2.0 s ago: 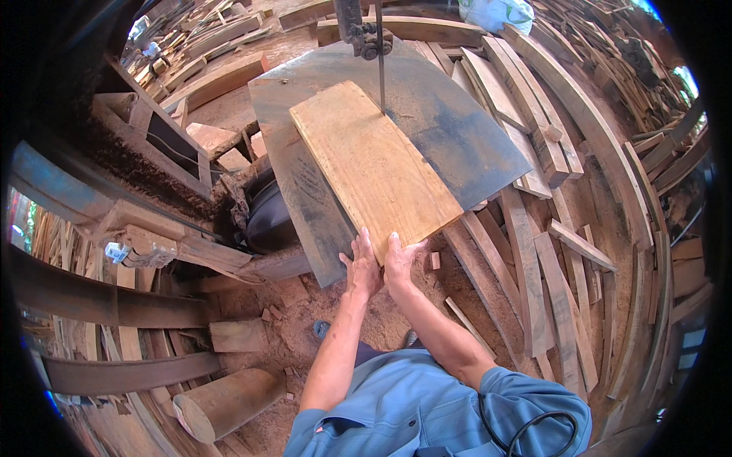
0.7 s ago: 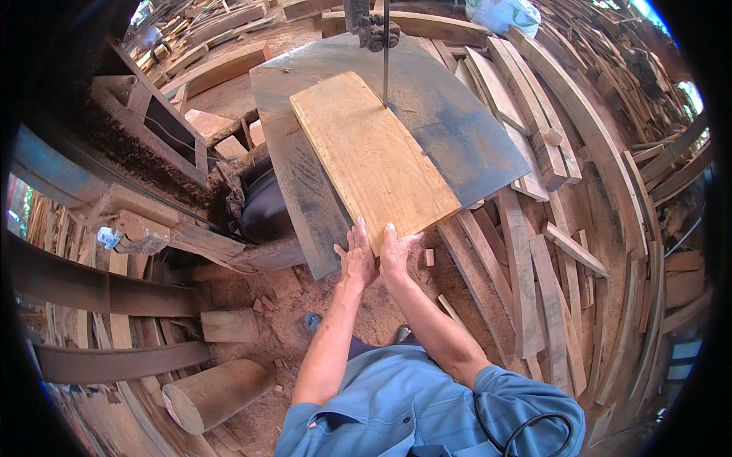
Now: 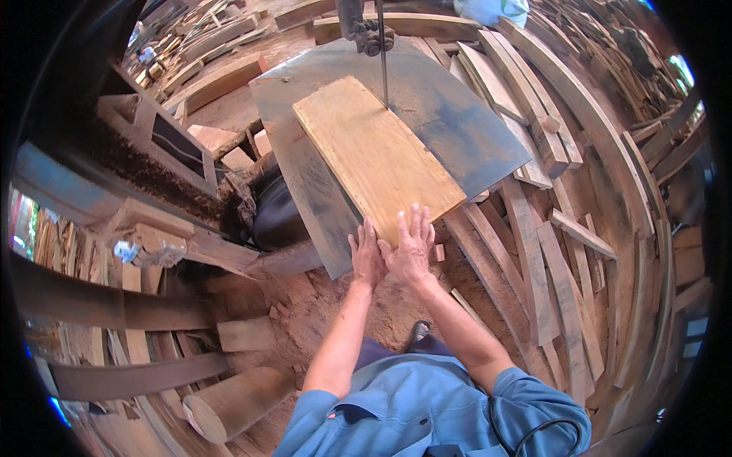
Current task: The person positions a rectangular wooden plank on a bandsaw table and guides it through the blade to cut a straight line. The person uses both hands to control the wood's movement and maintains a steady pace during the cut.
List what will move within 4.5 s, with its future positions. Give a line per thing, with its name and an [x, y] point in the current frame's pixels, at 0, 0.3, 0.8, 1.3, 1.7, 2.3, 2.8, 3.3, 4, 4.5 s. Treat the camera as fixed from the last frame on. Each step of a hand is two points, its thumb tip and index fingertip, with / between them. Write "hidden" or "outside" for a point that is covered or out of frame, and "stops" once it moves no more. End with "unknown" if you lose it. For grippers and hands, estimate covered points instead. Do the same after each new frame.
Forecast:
right hand: [383, 242]/[410, 212] [380, 244]/[390, 213] [374, 234]/[375, 207] [372, 232]/[375, 206] stops

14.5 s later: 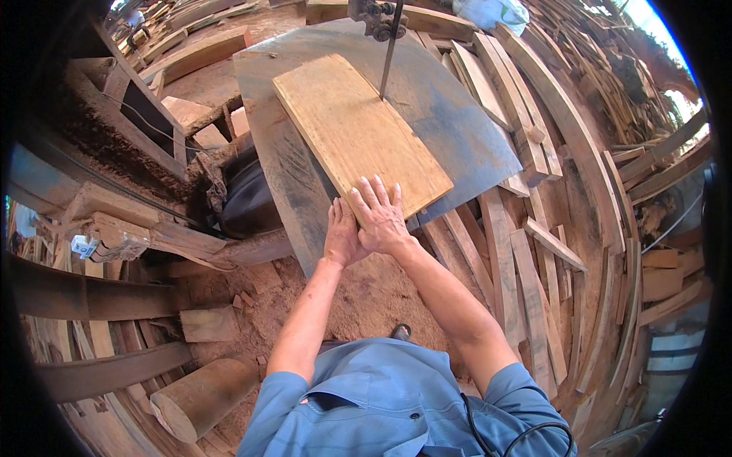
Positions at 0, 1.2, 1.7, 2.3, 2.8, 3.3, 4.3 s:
left hand: [372, 233]/[349, 195] [378, 234]/[349, 193] [377, 236]/[349, 193] [371, 234]/[363, 198] stops
right hand: [366, 231]/[356, 190] [365, 227]/[356, 189] [365, 227]/[354, 188] [360, 221]/[355, 188] [354, 210]/[357, 186] stops

